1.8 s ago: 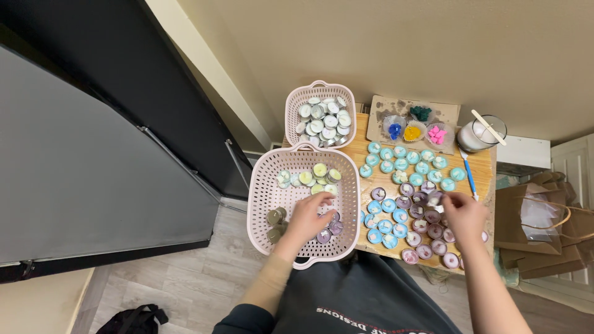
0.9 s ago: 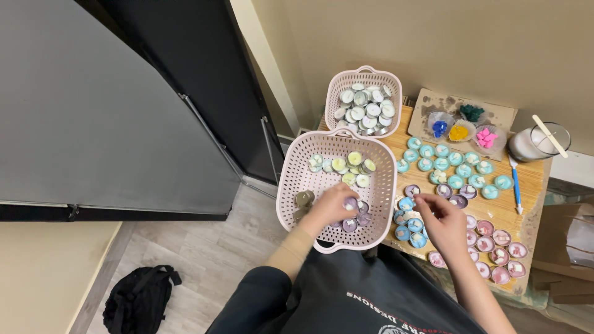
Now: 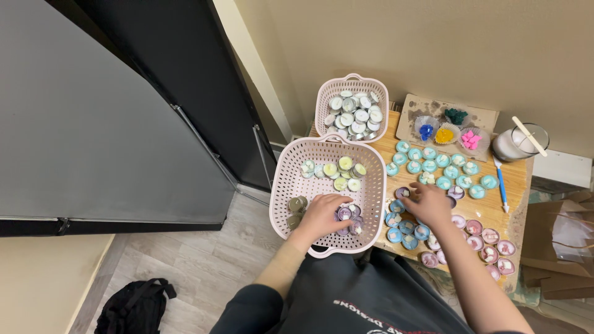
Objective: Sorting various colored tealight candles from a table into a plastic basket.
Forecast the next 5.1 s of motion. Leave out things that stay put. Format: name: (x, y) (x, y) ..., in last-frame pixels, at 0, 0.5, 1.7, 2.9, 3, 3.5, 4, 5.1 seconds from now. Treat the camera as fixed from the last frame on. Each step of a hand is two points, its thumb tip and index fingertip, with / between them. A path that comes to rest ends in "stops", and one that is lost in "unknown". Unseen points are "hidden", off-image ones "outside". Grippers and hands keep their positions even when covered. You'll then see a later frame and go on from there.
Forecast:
purple tealight candle: (449, 201) (449, 201) (449, 201) (359, 218) (357, 221) (348, 233) hidden hidden
purple tealight candle: (426, 206) (426, 206) (426, 206) (426, 206) (426, 206) (426, 206) (426, 206) (347, 213)
left hand: (351, 224)/(351, 203) (333, 215)/(330, 198) (333, 208)/(332, 195) (329, 204)/(326, 191) (327, 205)/(325, 191) (328, 205)/(326, 192) (329, 207)/(328, 194) (323, 202)/(320, 190)
right hand: (401, 196)/(411, 185) (399, 192)/(410, 182) (453, 201)/(457, 197) (366, 213)/(368, 209) (361, 221)/(363, 216) (353, 235)/(351, 225) (440, 202)/(445, 203) (359, 208)/(362, 205)

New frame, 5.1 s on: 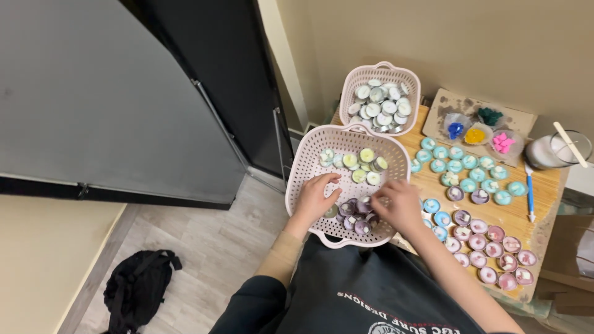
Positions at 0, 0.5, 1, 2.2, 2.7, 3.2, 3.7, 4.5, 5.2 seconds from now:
purple tealight candle: (461, 218) (461, 218) hidden (453, 212) (399, 202) (371, 220) hidden hidden hidden
purple tealight candle: (455, 193) (455, 193) (455, 193) (455, 193) (455, 193) (455, 193) (455, 193) (443, 188) (335, 197)
purple tealight candle: (480, 197) (480, 197) (480, 197) (480, 197) (480, 197) (480, 197) (480, 197) (480, 197) (467, 190)
left hand: (340, 190)/(338, 177) (333, 194)/(332, 181) (341, 195)/(341, 181) (344, 191)/(343, 178) (338, 189)/(336, 175) (338, 190)/(336, 177) (425, 200)/(424, 189) (435, 198)/(425, 192) (331, 208)/(329, 192)
right hand: (376, 199)/(379, 197) (364, 207)/(366, 204) (431, 191)/(431, 184) (445, 220)/(456, 209) (397, 213)/(398, 194) (371, 229)/(371, 209) (481, 201)/(472, 211) (491, 225)/(489, 225) (453, 197)/(472, 197)

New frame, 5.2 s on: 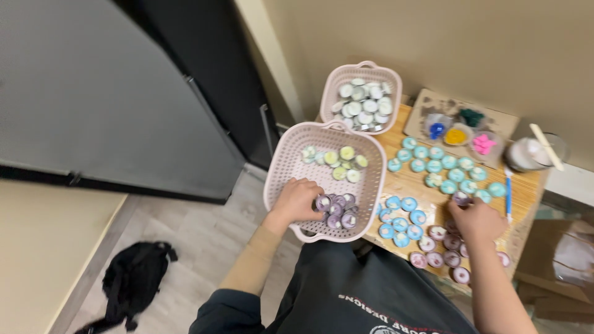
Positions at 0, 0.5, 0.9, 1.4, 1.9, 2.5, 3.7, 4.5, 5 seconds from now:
purple tealight candle: (322, 202) (321, 218) hidden hidden hidden hidden hidden hidden hidden
purple tealight candle: (461, 199) (439, 197) (330, 222) (334, 226) hidden hidden hidden hidden hidden
blue tealight candle: (394, 202) (394, 202) (394, 202) (394, 202) hidden hidden (317, 195) hidden hidden
blue tealight candle: (408, 203) (408, 203) (408, 203) (408, 203) (408, 203) (408, 203) (415, 182) (321, 199) (318, 197)
left hand: (321, 212)/(320, 196) (319, 225)/(323, 212) (315, 207)/(311, 196) (328, 203)/(326, 191) (404, 209)/(410, 198) (401, 196)/(404, 180) (318, 182)/(322, 172) (292, 187)/(292, 177) (306, 185)/(306, 176)
right hand: (450, 205)/(469, 206) (438, 206)/(451, 197) (339, 232)/(330, 211) (359, 230)/(348, 208) (463, 247)/(467, 238) (438, 228)/(443, 218) (409, 189)/(424, 176) (327, 212)/(325, 193) (423, 182)/(424, 174)

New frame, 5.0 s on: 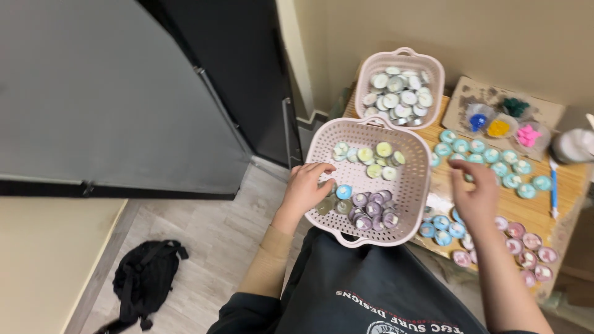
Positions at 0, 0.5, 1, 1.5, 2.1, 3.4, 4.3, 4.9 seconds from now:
blue tealight candle: (458, 214) (455, 210) (422, 174) (362, 187) (359, 189) (361, 182) stops
blue tealight candle: hidden hidden hidden hidden (460, 229) (460, 229) (453, 217) (491, 219)
blue tealight candle: hidden hidden hidden hidden (444, 222) (444, 222) (436, 216) (431, 213)
left hand: (333, 180)/(333, 171) (355, 179)/(355, 168) (328, 177)/(328, 166) (309, 185)/(307, 175) (321, 179)/(319, 170) (344, 190)/(348, 186) (423, 211)/(429, 210) (422, 219)/(431, 205)
right hand: (453, 171)/(454, 163) (445, 217)/(457, 205) (414, 184)/(425, 165) (364, 191)/(361, 182) (361, 188)/(360, 183) (463, 170)/(459, 163) (448, 227)/(452, 210) (477, 228)/(490, 212)

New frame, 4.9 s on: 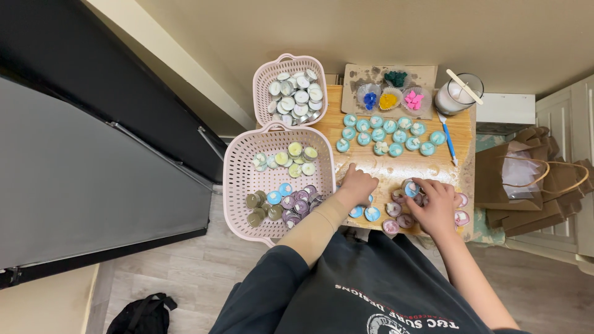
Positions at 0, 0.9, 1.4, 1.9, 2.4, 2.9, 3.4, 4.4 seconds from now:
blue tealight candle: (411, 189) (402, 181) (371, 178) (335, 181) (282, 191) stops
blue tealight candle: (368, 198) (335, 168) (293, 191) stops
blue tealight candle: hidden (351, 199) (351, 199) (351, 199) (351, 199) (351, 199) (351, 199) (282, 182)
left hand: (365, 205)/(370, 189) (342, 181)/(339, 158) (296, 198)/(294, 183) (290, 185)/(288, 173) (236, 196)/(235, 188) (235, 196)/(234, 188) (270, 172)/(268, 163) (239, 191)/(238, 185)
right hand: (407, 200)/(413, 182) (400, 192)/(408, 173) (373, 188)/(381, 169) (342, 190)/(346, 170) (292, 196)/(287, 182) (298, 184)/(290, 180) (381, 203)/(386, 192) (291, 190)/(287, 174)

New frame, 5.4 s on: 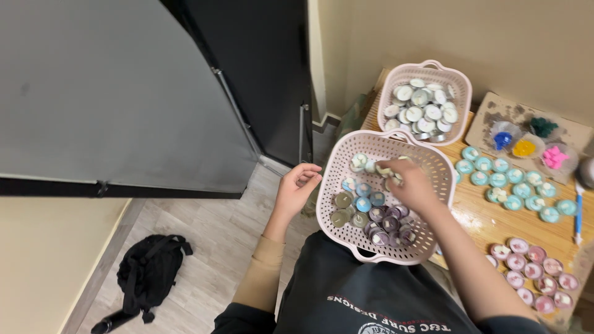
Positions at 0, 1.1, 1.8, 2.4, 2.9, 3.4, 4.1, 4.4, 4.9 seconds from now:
blue tealight candle: (458, 247) (458, 247) (458, 247) (458, 247) (458, 247) (458, 247) (473, 223) (408, 176) (354, 154)
pale green flower tealight candle: (359, 161) hidden (327, 181) hidden hidden hidden (454, 194) stops
pale mint tealight candle: (370, 165) (370, 165) (429, 173) (484, 181) (479, 208) (478, 202) stops
left hand: (321, 177)/(320, 170) (346, 163)/(353, 159) (323, 191)/(327, 175) (428, 184)/(430, 185) (446, 201)/(448, 197) (445, 187)/(449, 177) (326, 152)/(330, 144) (272, 165)/(289, 162) (270, 182)/(286, 184)
right hand: (388, 180)/(379, 164) (428, 191)/(425, 182) (366, 179)/(368, 161) (468, 192)/(484, 176) (462, 217)/(473, 200) (467, 228)/(480, 213) (458, 231)/(471, 215) (408, 183)/(417, 165) (356, 165)/(359, 148)

